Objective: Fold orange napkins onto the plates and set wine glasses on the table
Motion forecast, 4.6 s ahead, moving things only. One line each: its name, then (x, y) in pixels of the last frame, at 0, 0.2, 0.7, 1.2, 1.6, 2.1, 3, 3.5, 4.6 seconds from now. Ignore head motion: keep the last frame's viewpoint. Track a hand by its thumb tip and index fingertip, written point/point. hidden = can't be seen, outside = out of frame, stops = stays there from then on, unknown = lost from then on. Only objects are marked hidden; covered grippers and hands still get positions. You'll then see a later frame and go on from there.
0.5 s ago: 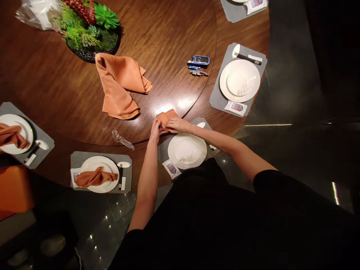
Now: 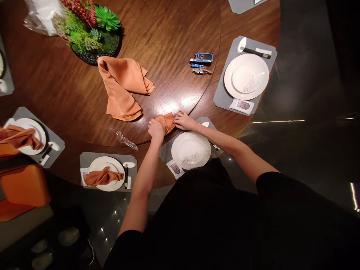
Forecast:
orange cloth napkin: (166, 122) (167, 122) (164, 130) (163, 127) (166, 129) (191, 165) (233, 152) (212, 149) (197, 147)
left hand: (160, 123)/(155, 120) (163, 123)/(164, 118) (160, 130)/(165, 128) (168, 133)/(171, 132) (168, 132)/(164, 127) (189, 164)/(197, 161) (231, 162)/(223, 156) (213, 158)/(206, 154) (197, 148)/(184, 149)
right hand: (175, 125)/(173, 125) (173, 123)/(171, 122) (168, 126)/(164, 126) (163, 124)/(163, 121) (168, 122)/(164, 121) (200, 163)/(191, 148) (235, 150)/(234, 146) (218, 142)/(217, 140) (228, 127)/(228, 128)

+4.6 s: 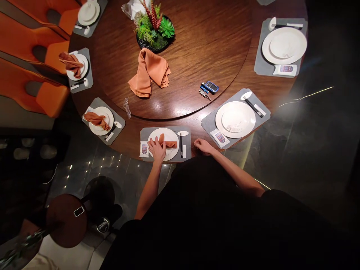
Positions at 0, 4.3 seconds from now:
orange cloth napkin: (148, 71) outside

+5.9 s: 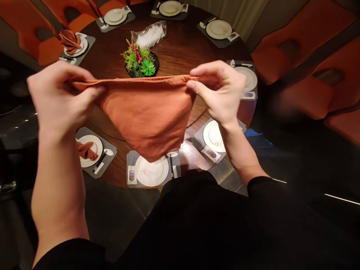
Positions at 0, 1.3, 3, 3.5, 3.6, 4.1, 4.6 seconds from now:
orange cloth napkin: (148, 113) (170, 111) (172, 106) (172, 115) (173, 117) (173, 121) (174, 114)
left hand: (83, 75)/(80, 78) (162, 137)/(161, 136) (158, 114)/(155, 114) (162, 130)/(159, 131) (162, 131)/(159, 133) (166, 134)/(162, 138) (162, 121)/(158, 121)
right hand: (185, 83)/(192, 74) (184, 136)/(186, 134) (187, 110)/(191, 111) (185, 125)/(189, 127) (184, 127)/(189, 129) (186, 132)/(189, 132) (189, 117)/(192, 116)

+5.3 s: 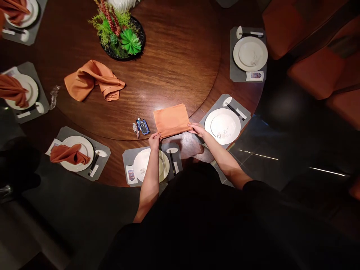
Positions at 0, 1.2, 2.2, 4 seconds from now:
orange cloth napkin: (172, 121) (176, 137) (169, 118) (170, 116)
left hand: (161, 133)/(159, 134) (150, 152)/(145, 149) (157, 124)/(154, 124) (161, 125)/(164, 124)
right hand: (187, 126)/(189, 125) (203, 136)/(204, 127) (181, 115)/(187, 111) (184, 121)/(181, 117)

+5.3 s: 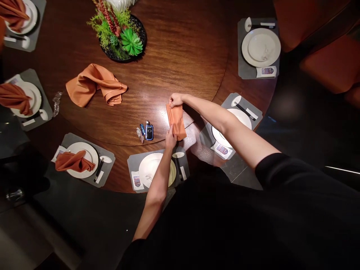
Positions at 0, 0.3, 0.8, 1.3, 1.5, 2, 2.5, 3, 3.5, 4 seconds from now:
orange cloth napkin: (176, 121) (178, 121) (175, 127) (174, 127) (174, 126) (174, 129) stops
left hand: (176, 134)/(172, 124) (177, 134)/(174, 124) (178, 130)/(173, 123) (172, 126)/(170, 123) (172, 126)/(169, 123) (175, 132)/(178, 127) (170, 132)/(173, 131) (176, 134)/(178, 134) (175, 132)/(171, 128) (176, 133)/(176, 134)
right hand: (171, 110)/(171, 106) (173, 109)/(174, 105) (175, 134)/(174, 132) (179, 139)/(173, 130) (181, 131)/(178, 129) (178, 130)/(175, 129) (178, 130)/(175, 129) (173, 125)/(172, 124) stops

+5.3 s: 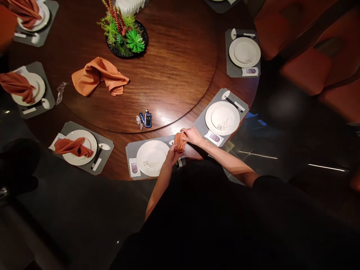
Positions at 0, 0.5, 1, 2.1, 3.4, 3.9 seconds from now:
orange cloth napkin: (179, 143) (176, 157) (174, 151) (182, 159) (155, 160) (154, 159)
left hand: (178, 142)/(183, 144) (173, 153)/(183, 159) (165, 157)/(161, 151) unknown
right hand: (181, 137)/(181, 131) (178, 162)/(174, 149) (180, 147)/(175, 149) (182, 159)/(188, 147) (183, 155)/(182, 154) (186, 154)/(184, 153)

